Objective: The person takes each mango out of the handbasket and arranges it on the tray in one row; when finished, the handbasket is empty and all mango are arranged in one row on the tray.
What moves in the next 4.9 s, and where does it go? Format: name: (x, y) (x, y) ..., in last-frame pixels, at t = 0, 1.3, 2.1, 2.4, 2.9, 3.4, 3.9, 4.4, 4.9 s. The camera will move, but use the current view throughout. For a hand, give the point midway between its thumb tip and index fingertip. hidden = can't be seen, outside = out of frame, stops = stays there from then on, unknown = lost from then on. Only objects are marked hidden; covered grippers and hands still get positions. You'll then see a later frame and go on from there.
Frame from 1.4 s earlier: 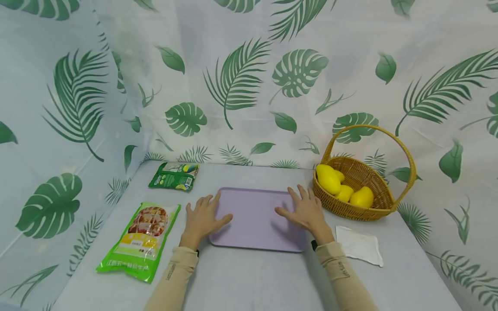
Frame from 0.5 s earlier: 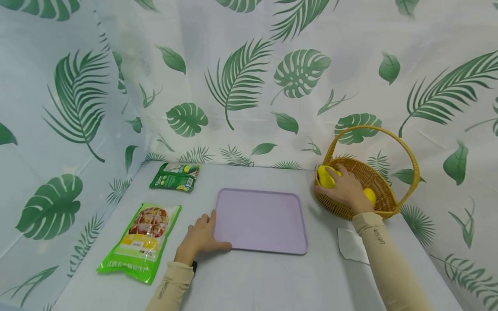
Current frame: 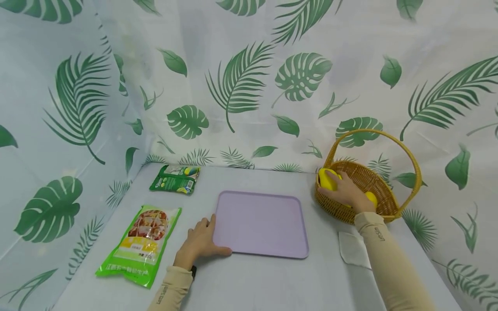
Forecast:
yellow mango: (327, 180) (310, 178) (269, 189) (249, 194) (233, 198) (224, 201) stops
right hand: (330, 180) (314, 178) (274, 189) (255, 194) (239, 197) (230, 200) (232, 199) (254, 192) (287, 193)

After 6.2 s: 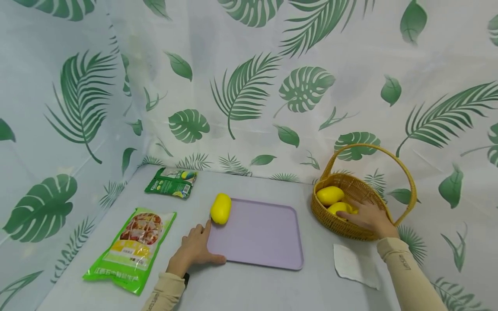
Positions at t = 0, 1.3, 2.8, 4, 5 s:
yellow mango: (339, 209) (342, 206) (341, 197) (282, 201) (248, 211)
right hand: (349, 205) (349, 202) (347, 192) (287, 198) (253, 206)

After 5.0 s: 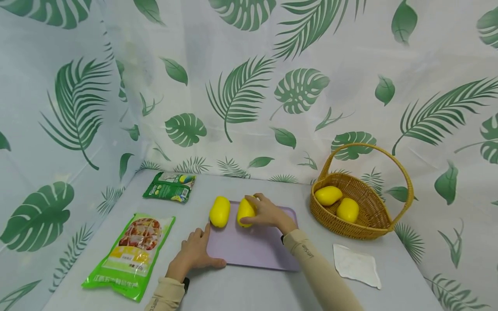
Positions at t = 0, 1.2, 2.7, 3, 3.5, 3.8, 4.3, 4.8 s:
right hand: (251, 208) (243, 209) (300, 189) (317, 190) (341, 197) (348, 199) (351, 205) (349, 208)

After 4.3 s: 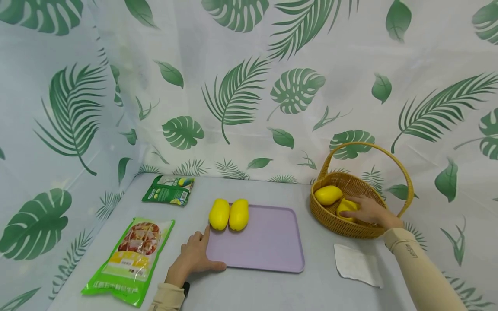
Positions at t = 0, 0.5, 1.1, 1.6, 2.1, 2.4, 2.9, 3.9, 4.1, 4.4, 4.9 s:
yellow mango: (347, 208) (346, 208) (347, 208) (349, 202) (341, 195) (330, 195) (311, 198) (271, 212) (265, 214) (261, 215) (259, 216)
right hand: (351, 205) (349, 208) (351, 209) (351, 201) (344, 196) (335, 197) (317, 199) (277, 213) (272, 215) (267, 217) (264, 218)

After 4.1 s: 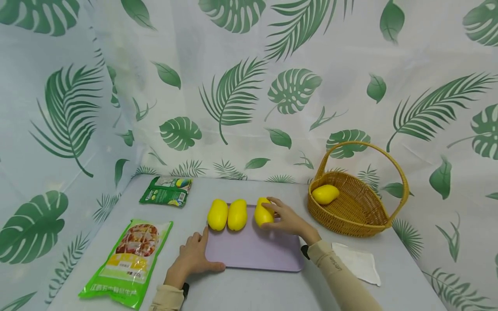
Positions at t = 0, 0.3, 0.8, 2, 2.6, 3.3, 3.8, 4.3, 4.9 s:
right hand: (270, 214) (265, 216) (263, 217) (266, 215) (282, 208) (311, 196) (326, 192) (332, 188) (333, 187)

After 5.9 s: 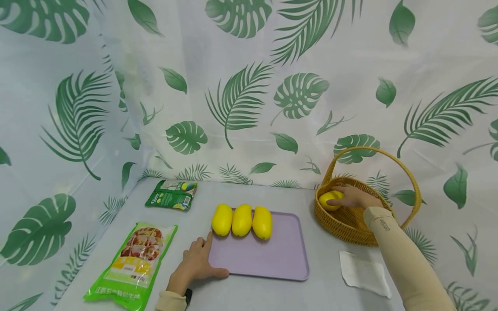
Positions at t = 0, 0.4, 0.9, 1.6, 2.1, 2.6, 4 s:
yellow mango: (331, 200) (330, 200) (330, 201) (330, 200) (332, 197) (338, 196) (299, 216)
right hand: (337, 195) (335, 196) (336, 197) (335, 197) (337, 194) (343, 192) (307, 217)

